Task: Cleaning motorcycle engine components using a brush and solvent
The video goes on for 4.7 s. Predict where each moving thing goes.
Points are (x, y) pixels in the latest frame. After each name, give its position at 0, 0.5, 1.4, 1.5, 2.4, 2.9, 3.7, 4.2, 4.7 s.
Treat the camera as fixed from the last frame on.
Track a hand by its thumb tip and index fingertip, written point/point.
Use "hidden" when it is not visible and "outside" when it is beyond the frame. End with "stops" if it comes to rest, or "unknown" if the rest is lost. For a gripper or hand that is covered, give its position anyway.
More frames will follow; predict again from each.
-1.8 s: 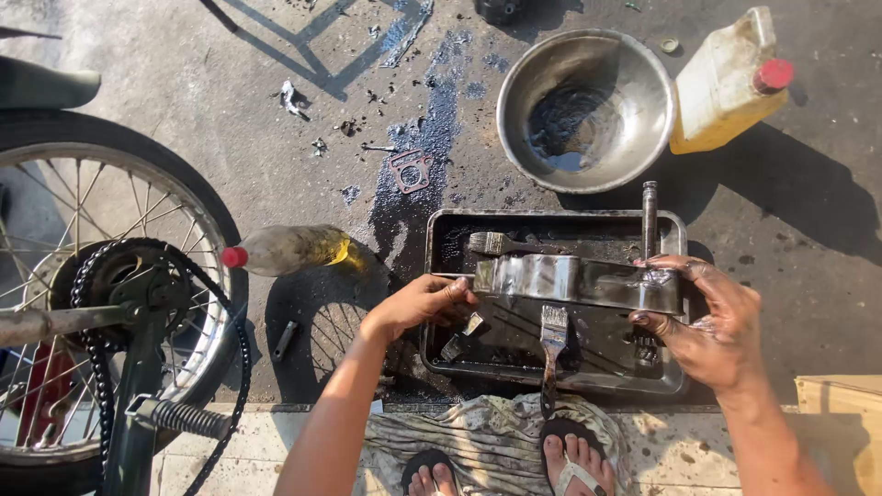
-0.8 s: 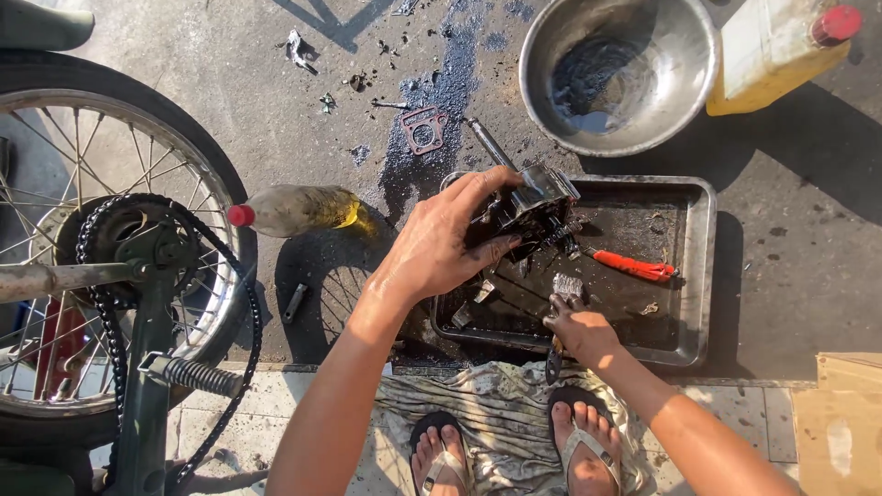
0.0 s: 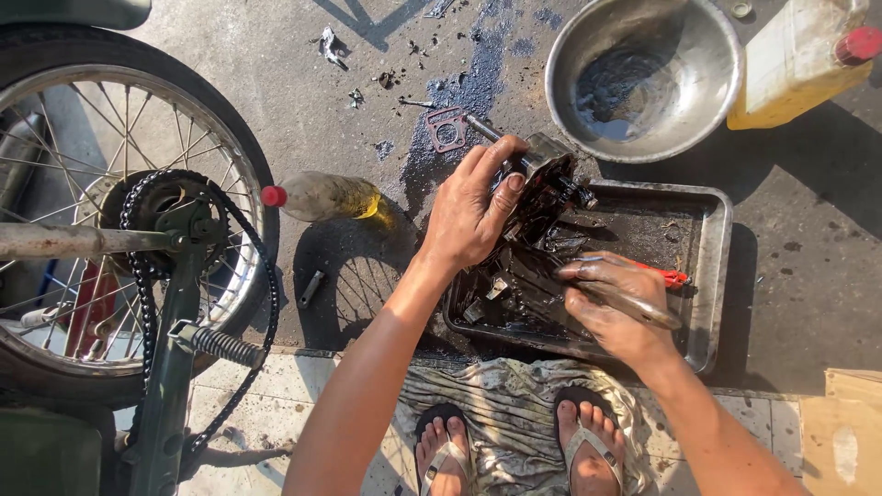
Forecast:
greasy metal crankcase half with shaft: (535, 200) (556, 189) (549, 192) (539, 192) (539, 192) (534, 188) (520, 179) (519, 173) (531, 179)
wide paintbrush with dark handle: (606, 293) (581, 277) (566, 249) (557, 257) (569, 280) (567, 310) (606, 206) (579, 229) (603, 201)
left hand: (522, 180)/(528, 142) (537, 167)/(550, 133) (546, 174)/(535, 126) (547, 168)/(534, 122) (541, 163)/(531, 117) (518, 150)/(527, 116) (494, 148)/(501, 115) (488, 147)/(494, 112) (507, 151)/(513, 114)
right hand: (561, 293)/(563, 278) (533, 278)/(534, 275) (562, 267)/(554, 261) (545, 274)/(543, 254) (557, 288)/(553, 274) (565, 320)/(565, 314) (584, 197)/(580, 188) (561, 226)/(561, 228) (601, 187)/(593, 183)

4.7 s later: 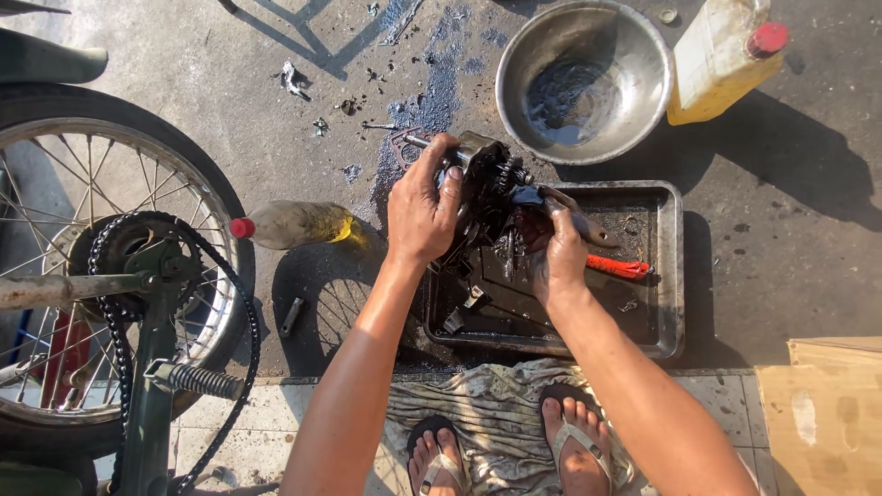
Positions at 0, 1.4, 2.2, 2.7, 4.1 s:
greasy metal crankcase half with shaft: (482, 196) (509, 224) (476, 237) (487, 237) (502, 244)
wide paintbrush with dark handle: (558, 209) (565, 260) (533, 263) (553, 244) (620, 317)
left hand: (457, 173)/(459, 139) (534, 283)/(495, 159) (498, 267)/(465, 179) (482, 244)/(459, 175) (476, 222)/(466, 170)
right hand: (551, 197)/(546, 194) (521, 312)/(521, 290) (501, 320)/(494, 299) (510, 272)/(509, 256) (598, 334)/(603, 314)

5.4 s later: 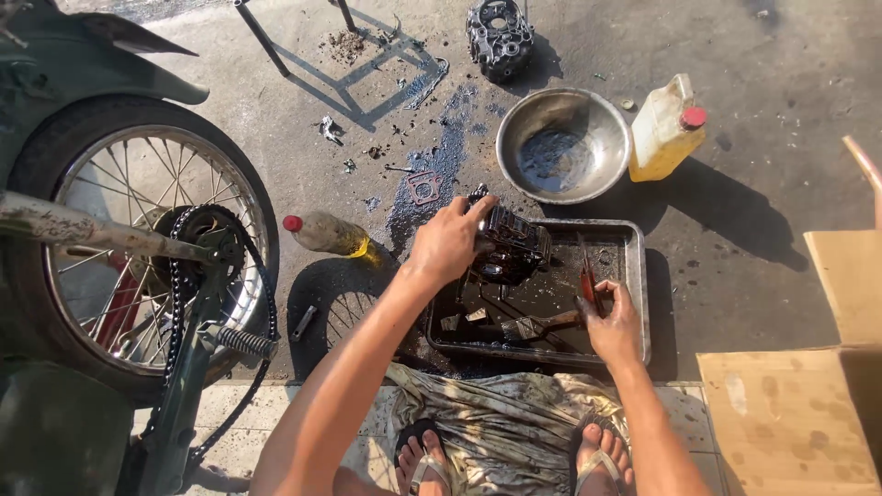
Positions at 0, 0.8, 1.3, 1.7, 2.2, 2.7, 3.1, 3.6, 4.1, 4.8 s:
greasy metal crankcase half with shaft: (507, 244) (498, 249) (488, 246) (493, 247) (481, 236) (452, 234) (466, 233) (490, 236) (506, 252) (505, 254)
wide paintbrush with dark handle: (537, 325) (537, 325) (537, 325) (537, 325) (537, 325) (537, 325) (543, 312) (521, 327) (504, 265) (501, 269)
red utility knife: (588, 282) (484, 363) (494, 330) (489, 328) (566, 306) (577, 293) (601, 305) stops
left hand: (476, 238)/(495, 195) (468, 249)/(484, 207) (449, 241)/(481, 202) (446, 240)/(478, 204) (446, 246)/(453, 197) (429, 229)/(417, 201) (450, 235)/(446, 195) (503, 254)/(478, 200) (495, 258)/(485, 215) (473, 249)/(489, 212)
right hand: (582, 300)/(598, 290) (514, 314)/(522, 279) (519, 305)/(531, 273) (504, 303)/(510, 271) (578, 287)/(591, 262) (561, 310)/(571, 323) (556, 316)/(575, 322) (530, 344)/(530, 341) (544, 261)/(546, 254) (523, 246)/(528, 239)

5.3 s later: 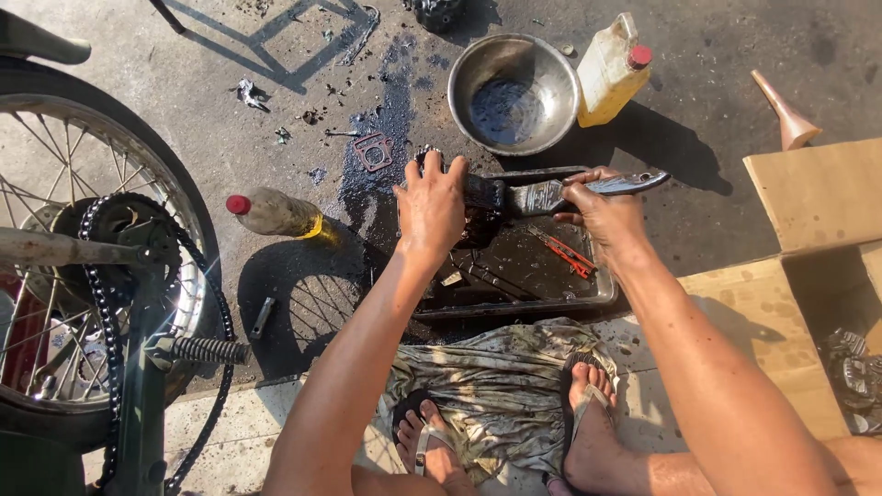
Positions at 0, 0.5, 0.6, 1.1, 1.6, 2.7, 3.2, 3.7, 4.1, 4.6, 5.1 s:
greasy metal crankcase half with shaft: (477, 207) (454, 200) (451, 198) (444, 188) (451, 173) (494, 193) (487, 189) (502, 194) (490, 188) (485, 186) (480, 191)
wide paintbrush with dark handle: (579, 192) (562, 210) (556, 204) (521, 236) (532, 247) (595, 228) (564, 190) (574, 251) (569, 236) (555, 234) (554, 254)
left hand: (445, 193)/(459, 170) (445, 207)/(431, 165) (436, 204)/(427, 162) (423, 194)/(425, 149) (451, 180)/(423, 142) (512, 162)/(498, 146) (495, 140)/(483, 158) (520, 163)/(484, 128) (486, 180)/(468, 144) (491, 156)/(458, 138) (475, 162)/(450, 137)
right hand: (565, 192)/(571, 183) (540, 214)/(548, 209) (533, 211)/(540, 208) (502, 240)/(505, 240) (522, 257)/(519, 251) (569, 240)/(581, 228) (537, 187)/(547, 187) (541, 248)/(554, 245) (542, 233)/(551, 233) (527, 230)/(534, 229) (529, 247)/(531, 247)

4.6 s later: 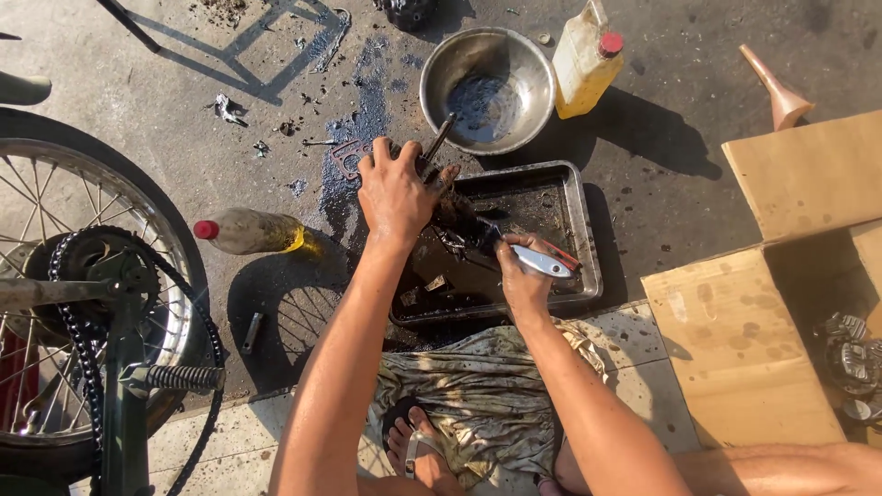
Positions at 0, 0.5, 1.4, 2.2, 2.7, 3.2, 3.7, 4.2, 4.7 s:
greasy metal crankcase half with shaft: (448, 204) (445, 209) (432, 212) (390, 156) (384, 165) (428, 174) (455, 202) (462, 208) (479, 205)
wide paintbrush with dark handle: (521, 254) (522, 274) (513, 266) (521, 272) stops
clear plastic bottle with red cap: (254, 233) (254, 233) (254, 233) (254, 233) (248, 224) (405, 329) (609, 191) (671, 78) (788, 9)
left hand: (452, 173)/(418, 156) (438, 179)/(409, 154) (431, 160)/(390, 147) (463, 145)/(432, 119) (431, 172)/(426, 160) (450, 169)/(406, 128) (473, 210)/(465, 142) (489, 212)/(464, 152) (504, 218)/(471, 143)
right hand: (496, 246)/(503, 245) (499, 264)/(500, 264) (511, 267)/(518, 262) (372, 265)/(367, 274) (281, 204)/(269, 218) (423, 300)/(405, 311) (637, 169)/(611, 179) (574, 112)/(671, 48) (674, 70)/outside

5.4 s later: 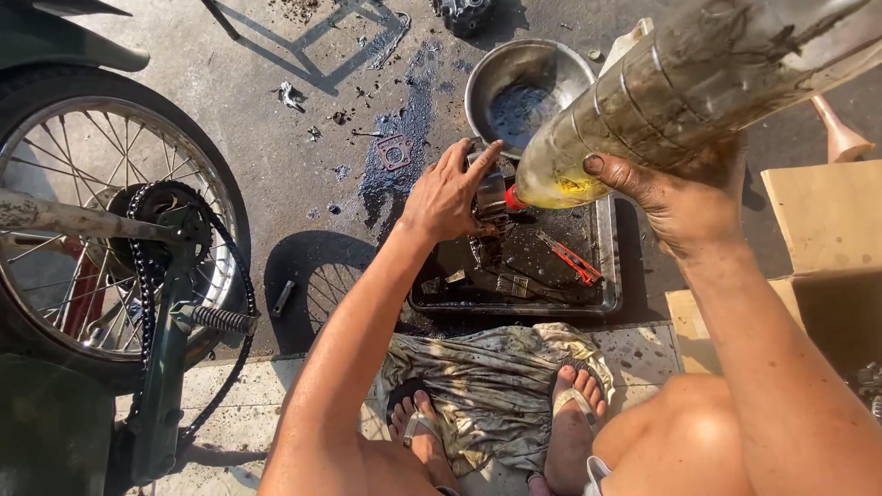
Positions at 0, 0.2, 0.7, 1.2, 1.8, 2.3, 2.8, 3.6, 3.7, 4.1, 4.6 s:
greasy metal crankcase half with shaft: (488, 204) (481, 194) (476, 184) (477, 183) (478, 185) (477, 184) (479, 182) (487, 191) (487, 190) (484, 190) (474, 194)
clear plastic bottle with red cap: (689, 96) (650, 97) (633, 114) (633, 118) (646, 130) (643, 134) (637, 131) (651, 104) (652, 102) (654, 108) (629, 109)
left hand: (474, 236)/(501, 139) (480, 227)/(497, 139) (475, 214)/(487, 130) (486, 213)/(485, 129) (478, 215)/(478, 124) (476, 213)/(475, 121) (479, 210)/(482, 124) (485, 152)/(477, 132) (491, 156)/(480, 132) (486, 145)/(464, 130) (489, 153)/(449, 148)
right hand: (605, 167)/(666, 89) (595, 170)/(656, 90) (574, 182)/(631, 114) (568, 186)/(626, 122) (564, 197)/(609, 141) (555, 209)/(597, 154) (561, 210)/(630, 145) (587, 187)/(682, 110) (582, 185)/(674, 115) (573, 191)/(661, 118) (569, 171)/(658, 111)

